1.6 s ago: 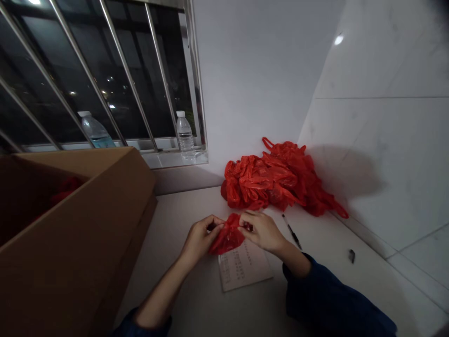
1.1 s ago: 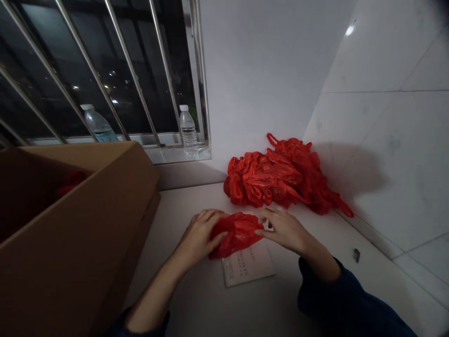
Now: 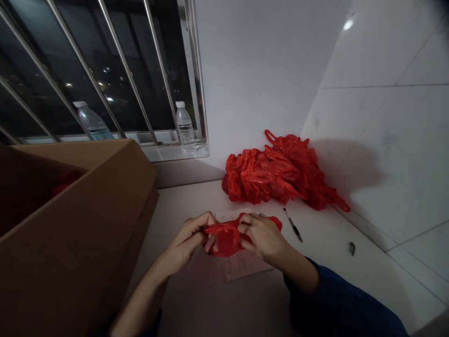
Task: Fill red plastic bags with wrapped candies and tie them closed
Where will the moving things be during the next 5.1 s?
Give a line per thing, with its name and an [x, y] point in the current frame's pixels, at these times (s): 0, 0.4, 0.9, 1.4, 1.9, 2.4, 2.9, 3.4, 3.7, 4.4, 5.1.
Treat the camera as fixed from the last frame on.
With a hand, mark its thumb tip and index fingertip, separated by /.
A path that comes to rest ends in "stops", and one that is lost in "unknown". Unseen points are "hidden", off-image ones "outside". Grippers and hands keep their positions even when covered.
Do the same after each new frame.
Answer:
left hand: [211, 235]/[210, 242] [240, 246]/[233, 238] [219, 255]/[217, 235] [221, 237]/[223, 233] [229, 243]/[230, 237] [238, 233]/[237, 221] [224, 238]/[229, 224] unknown
right hand: [240, 240]/[239, 234] [245, 238]/[238, 221] [251, 254]/[242, 225] [248, 229]/[240, 228] [250, 234]/[244, 232] [246, 226]/[246, 222] [246, 217]/[244, 222] [246, 227]/[244, 224] [225, 239]/[217, 233] [233, 242]/[235, 231] [237, 222]/[237, 225]

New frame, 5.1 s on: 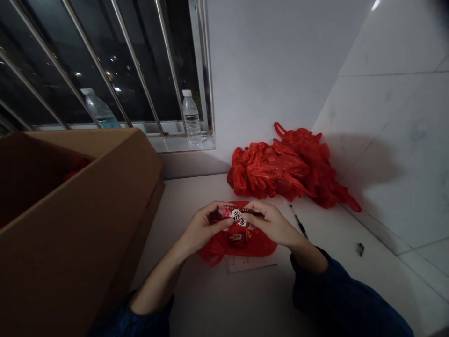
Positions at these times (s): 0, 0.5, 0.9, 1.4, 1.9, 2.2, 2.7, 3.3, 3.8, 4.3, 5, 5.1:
pink candy with white heart label: [237, 216] [244, 228] hidden hidden hidden hidden hidden hidden hidden hidden hidden hidden
red candy with white oval label: hidden hidden hidden hidden hidden hidden hidden hidden [236, 238] [239, 223] [244, 222] [244, 222]
left hand: [235, 222]/[234, 211] [227, 224]/[230, 223] [220, 249]/[221, 233] [225, 223]/[225, 211] [226, 221]/[231, 215] [236, 223]/[239, 214] [238, 223]/[239, 221] [227, 222]/[230, 222] [228, 241]/[231, 232] [234, 232]/[231, 224] [243, 229]/[232, 239] [243, 229]/[232, 239]
right hand: [242, 216]/[242, 218] [249, 223]/[248, 224] [243, 230]/[241, 230] [245, 223]/[242, 219] [245, 223]/[243, 219] [246, 227]/[239, 219] [245, 221]/[241, 220] [247, 217]/[243, 215] [244, 240]/[239, 235] [246, 231]/[240, 214] [252, 224]/[245, 215] [252, 225]/[246, 214]

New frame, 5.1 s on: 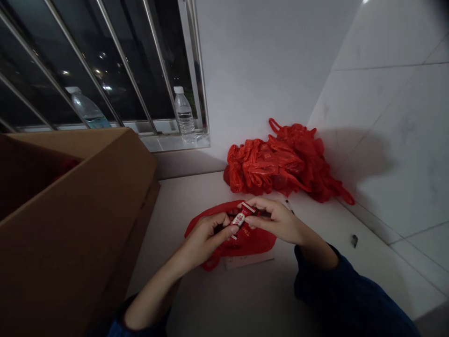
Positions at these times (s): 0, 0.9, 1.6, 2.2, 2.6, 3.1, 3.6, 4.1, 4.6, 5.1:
left hand: [238, 226]/[228, 236] [244, 226]/[245, 239] [219, 220]/[223, 214] [221, 228]/[224, 229] [220, 253]/[219, 259] [236, 232]/[227, 236] [231, 227]/[227, 237] [215, 220]/[218, 218] [218, 229]/[224, 226] [229, 223]/[228, 217]
right hand: [247, 222]/[241, 212] [248, 204]/[247, 213] [247, 212]/[246, 222] [237, 240]/[238, 239] [239, 239]/[237, 242] [234, 223]/[235, 231] [238, 228]/[233, 224] [242, 215]/[236, 215] [241, 219]/[239, 215] [243, 225]/[233, 212]

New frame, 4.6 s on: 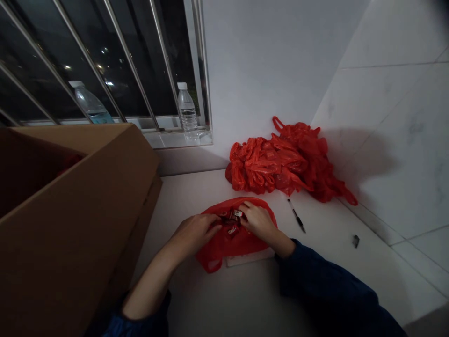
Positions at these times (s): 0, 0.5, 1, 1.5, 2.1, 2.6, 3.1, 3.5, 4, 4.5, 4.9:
red plastic bag with candies: [234, 234] [234, 237] [234, 237] [234, 237] [234, 232] [235, 232] [234, 230] [235, 230] [236, 227] [242, 221] [236, 232]
left hand: [220, 226]/[225, 223] [231, 220]/[230, 214] [233, 222]/[230, 217] [224, 217]/[224, 210] [225, 268]/[223, 266] [219, 270]/[224, 266] [216, 251]/[208, 254] [218, 241]/[210, 247] [197, 225]/[205, 216] [189, 192]/[186, 186] [177, 180]/[173, 163]
right hand: [243, 217]/[241, 213] [245, 223]/[235, 209] [240, 222]/[237, 215] [249, 217]/[240, 212] [268, 230]/[269, 226] [249, 229]/[255, 223] [261, 218]/[255, 217] [252, 221]/[247, 215] [276, 218]/[272, 216] [291, 191]/[290, 196] [290, 213]/[282, 208]

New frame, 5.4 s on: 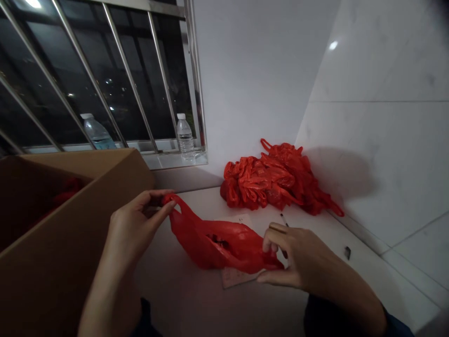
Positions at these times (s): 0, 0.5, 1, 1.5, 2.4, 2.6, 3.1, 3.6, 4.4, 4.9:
red plastic bag with candies: [221, 244] [218, 240] [229, 254] [230, 253] [233, 252] [231, 250] [232, 228] [235, 237] [238, 244] [236, 246]
right hand: [264, 271]/[271, 255] [288, 190]/[286, 202] [242, 222]/[248, 182] [242, 204]/[231, 203] [245, 220]/[244, 219] [250, 221]/[247, 222] [267, 227]/[276, 231] [257, 207]/[249, 210] [231, 257]/[228, 225] [232, 261]/[232, 227]

